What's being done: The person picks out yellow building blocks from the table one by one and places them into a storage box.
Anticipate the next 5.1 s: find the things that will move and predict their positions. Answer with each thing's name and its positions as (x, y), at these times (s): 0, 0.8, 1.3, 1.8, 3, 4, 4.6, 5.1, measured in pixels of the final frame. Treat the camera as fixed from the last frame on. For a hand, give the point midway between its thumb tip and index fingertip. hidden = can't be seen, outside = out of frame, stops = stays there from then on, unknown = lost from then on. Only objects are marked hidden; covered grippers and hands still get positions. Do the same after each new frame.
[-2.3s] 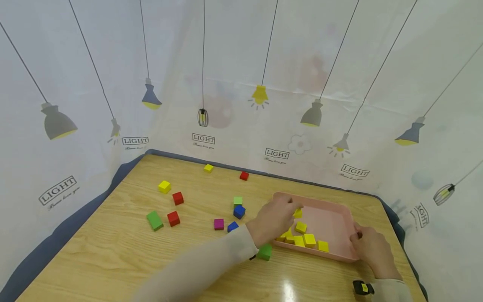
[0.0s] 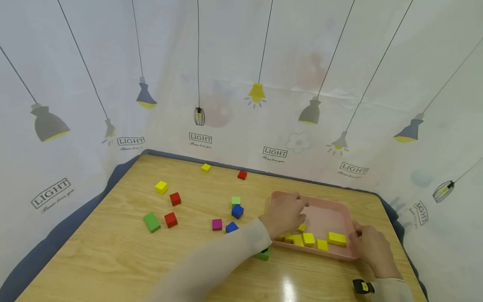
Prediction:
small yellow block: (206, 168) (206, 168) (206, 168) (207, 167) (207, 181) (229, 186) (265, 200) (278, 211)
left hand: (305, 208) (229, 179) (214, 174) (213, 175) (210, 181) (234, 187) (269, 200) (281, 212)

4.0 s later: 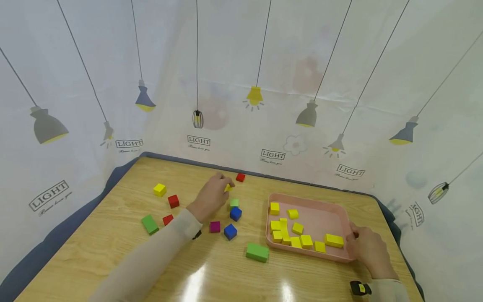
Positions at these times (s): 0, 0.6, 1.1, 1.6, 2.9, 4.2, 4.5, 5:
small yellow block: (227, 188) (263, 202) (276, 213) stops
left hand: (232, 189) (267, 201) (278, 214) (278, 214) (219, 189) (167, 188) stops

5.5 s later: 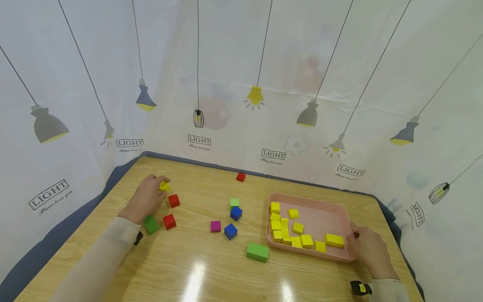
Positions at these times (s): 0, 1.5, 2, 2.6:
yellow cube: (164, 186) (231, 193) (266, 205) (305, 219)
left hand: (172, 185) (235, 193) (267, 202) (303, 217)

